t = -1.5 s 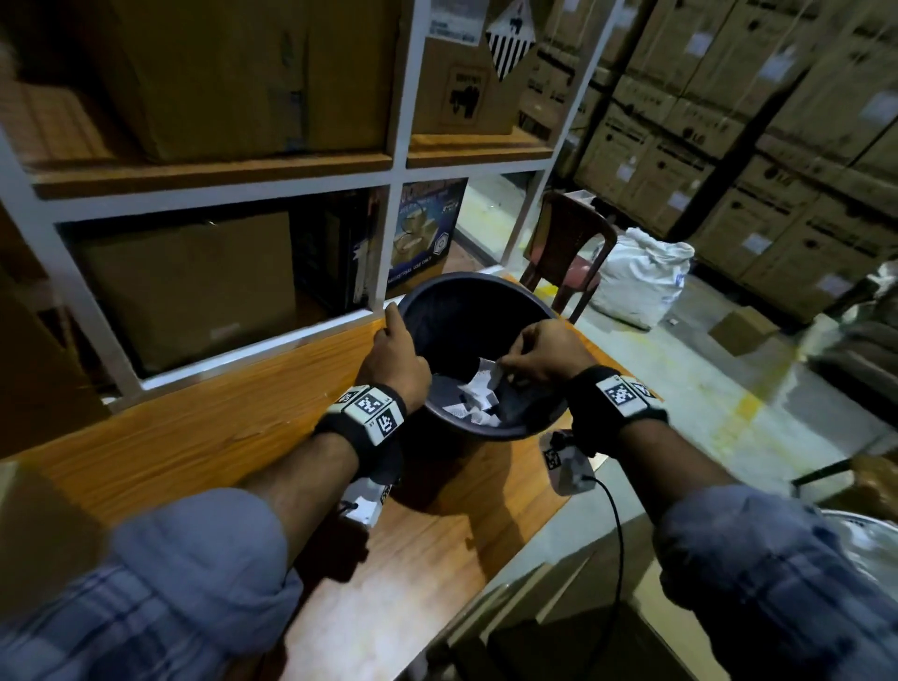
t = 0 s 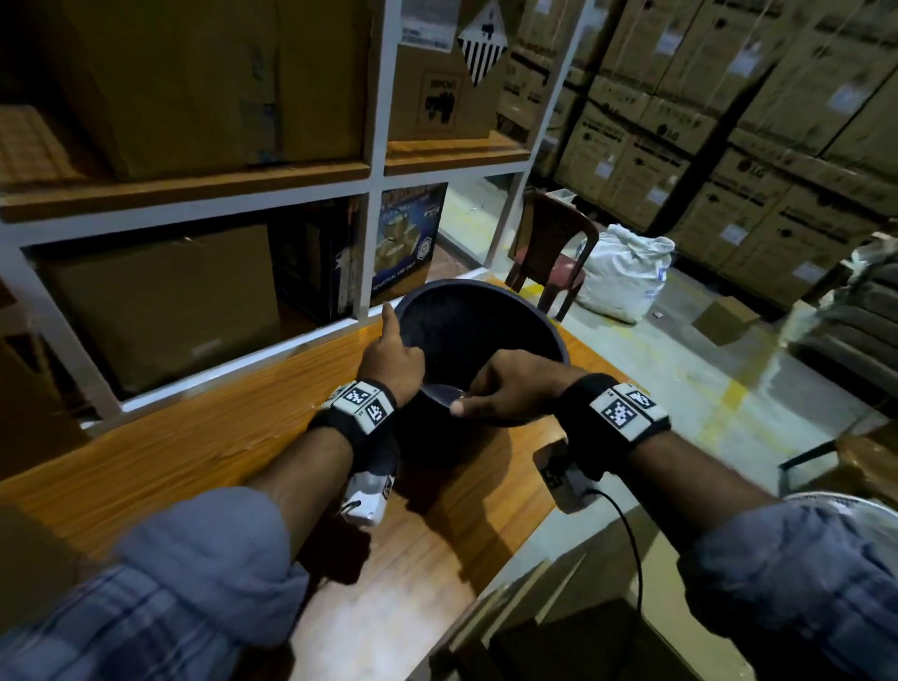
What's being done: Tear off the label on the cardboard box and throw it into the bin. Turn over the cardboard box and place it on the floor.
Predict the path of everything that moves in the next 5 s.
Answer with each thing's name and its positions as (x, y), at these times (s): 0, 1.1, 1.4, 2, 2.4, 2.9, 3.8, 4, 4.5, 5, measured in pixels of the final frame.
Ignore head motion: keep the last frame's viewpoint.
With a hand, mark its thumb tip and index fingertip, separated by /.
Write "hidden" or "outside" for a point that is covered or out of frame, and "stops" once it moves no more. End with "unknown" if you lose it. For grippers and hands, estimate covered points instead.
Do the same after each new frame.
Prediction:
black plastic bin: (474, 351) (519, 327) stops
small taped cardboard box: (28, 564) (28, 564) (28, 564) (28, 564) outside outside outside outside outside outside
left hand: (410, 347)/(382, 299) (368, 264)/(371, 247) (296, 223)/(308, 207) unknown
right hand: (453, 407)/(484, 415) (513, 351)/(526, 336) (420, 370)/(434, 348) (26, 639)/(54, 573) outside outside outside outside outside outside

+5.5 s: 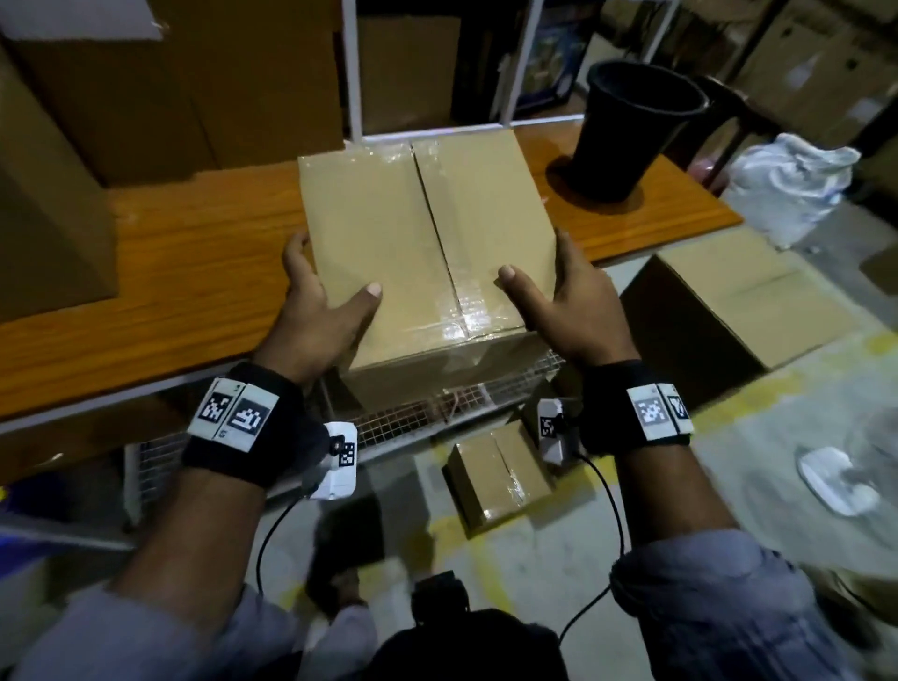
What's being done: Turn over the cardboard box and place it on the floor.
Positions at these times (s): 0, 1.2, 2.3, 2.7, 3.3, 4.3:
small taped cardboard box: (428, 267) (559, 388) (508, 442) (526, 442) stops
left hand: (372, 288)/(307, 234) (549, 408)/(482, 336) (498, 470)/(461, 439) (510, 459)/(469, 427) (498, 465)/(472, 425) (491, 449)/(478, 410)
right hand: (507, 269)/(548, 231) (606, 401)/(635, 360) (545, 465)/(550, 441) (559, 481)/(551, 462) (559, 482)/(554, 473) (557, 502)/(582, 476)

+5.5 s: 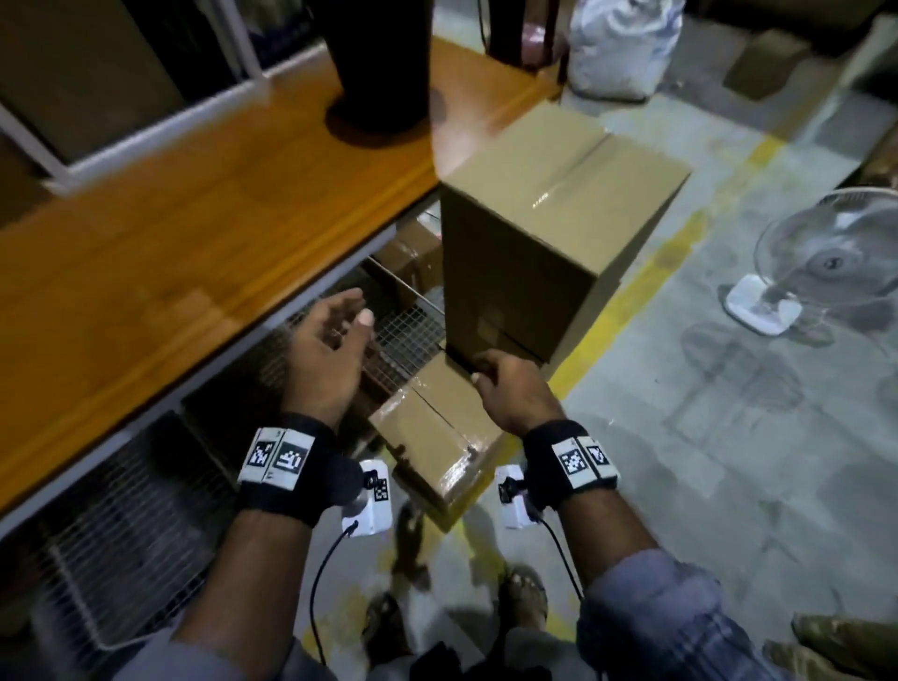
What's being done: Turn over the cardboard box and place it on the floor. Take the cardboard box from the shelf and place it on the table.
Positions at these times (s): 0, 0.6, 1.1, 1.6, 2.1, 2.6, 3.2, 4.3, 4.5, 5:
left hand: (363, 313)/(362, 292) outside unknown
right hand: (475, 372)/(474, 357) (223, 282)/(209, 257) unknown

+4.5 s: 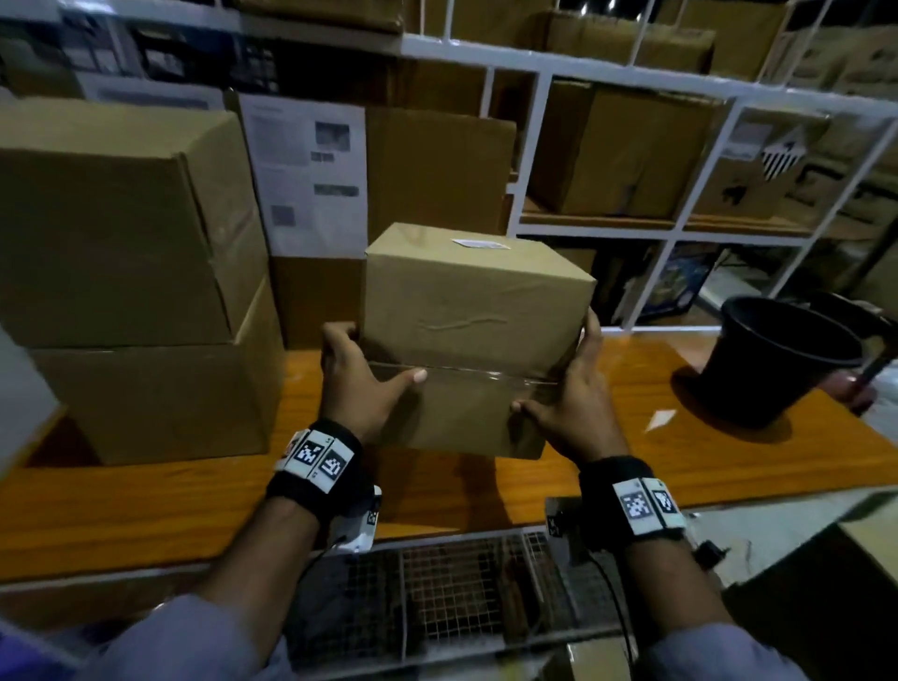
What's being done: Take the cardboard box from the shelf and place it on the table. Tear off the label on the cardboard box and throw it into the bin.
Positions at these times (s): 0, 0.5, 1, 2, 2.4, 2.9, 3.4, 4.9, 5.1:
small taped cardboard box: (470, 341) (479, 376) (498, 376) (487, 373) (477, 373) (490, 359) (515, 373) (502, 372) (500, 373)
white barcode label: (481, 244) (481, 244) (481, 244) (481, 244) (481, 244) (481, 244) (481, 244) (508, 295) (506, 293)
left hand: (421, 374)/(361, 330) (444, 426)/(390, 395) (466, 427)/(397, 354) (462, 320)/(444, 299) (461, 333)/(442, 297) (452, 335)/(424, 334) (494, 331)/(490, 313) (473, 324)/(488, 297) (471, 325)/(490, 297)
right hand: (520, 404)/(589, 308) (527, 438)/(570, 374) (531, 415)/(583, 369) (507, 359)/(523, 353) (537, 359)/(549, 347) (543, 371)/(547, 341) (539, 370)/(578, 343) (532, 345)/(541, 340) (529, 343)/(541, 337)

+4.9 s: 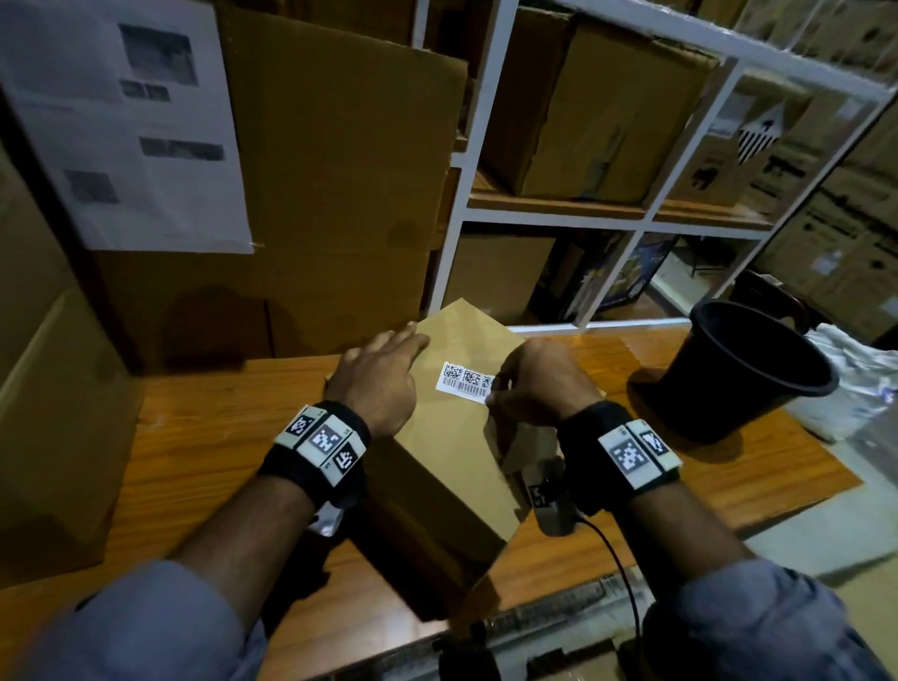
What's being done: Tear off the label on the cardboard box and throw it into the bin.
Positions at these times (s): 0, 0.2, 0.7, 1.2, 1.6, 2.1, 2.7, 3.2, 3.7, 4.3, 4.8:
small taped cardboard box: (449, 449) (448, 451) (446, 451) (446, 453) (444, 455) (444, 454) (446, 453) (448, 454) (464, 436) (523, 393) (545, 385)
white barcode label: (466, 382) (464, 382) (461, 382) (459, 384) (462, 383) (463, 383) (463, 381) (470, 379) (504, 355) (673, 347) (789, 333)
left hand: (407, 370)/(429, 326) (404, 371)/(430, 327) (416, 368)/(434, 329) (416, 368)/(435, 330) (417, 371)/(435, 330) (417, 372)/(435, 331) (417, 370)/(435, 331) (420, 369)/(434, 330) (436, 358)/(440, 322) (499, 337)/(491, 304) (512, 333)/(503, 300)
right hand: (490, 399)/(501, 390) (485, 398)/(501, 386) (486, 383)/(498, 382) (489, 374)/(499, 375) (491, 372)/(505, 376) (499, 375)/(508, 371) (500, 370)/(508, 374) (506, 368)/(511, 371) (532, 357)/(535, 367) (678, 359)/(687, 361) (787, 341)/(796, 345)

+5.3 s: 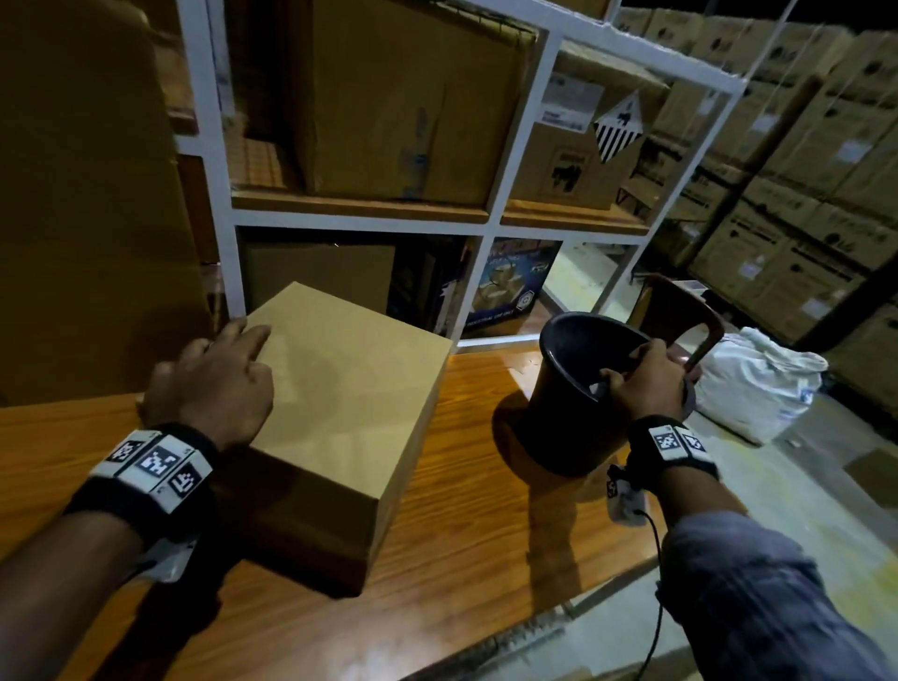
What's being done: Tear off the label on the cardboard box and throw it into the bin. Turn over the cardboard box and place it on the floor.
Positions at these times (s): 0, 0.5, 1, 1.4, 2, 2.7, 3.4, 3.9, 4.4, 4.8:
small taped cardboard box: (323, 433) (325, 429) (332, 425) (337, 424) (328, 425) (255, 451) (183, 423) (152, 471) (115, 593) (48, 634)
left hand: (261, 361)/(263, 322) (263, 361)/(263, 321) (272, 361)/(270, 323) (274, 355)/(272, 319) (279, 366)/(269, 338) (192, 435)/(157, 369) (43, 412)/(31, 388) outside outside/(16, 397) outside
right hand: (607, 372)/(636, 362) (603, 357)/(625, 365) (633, 345)/(634, 354) (586, 333)/(588, 340) (389, 419)/(418, 379) (312, 496)/(380, 428) (272, 490)/(401, 433) (254, 458)/(363, 391) (219, 540)/(313, 473) (161, 642)/(283, 532)

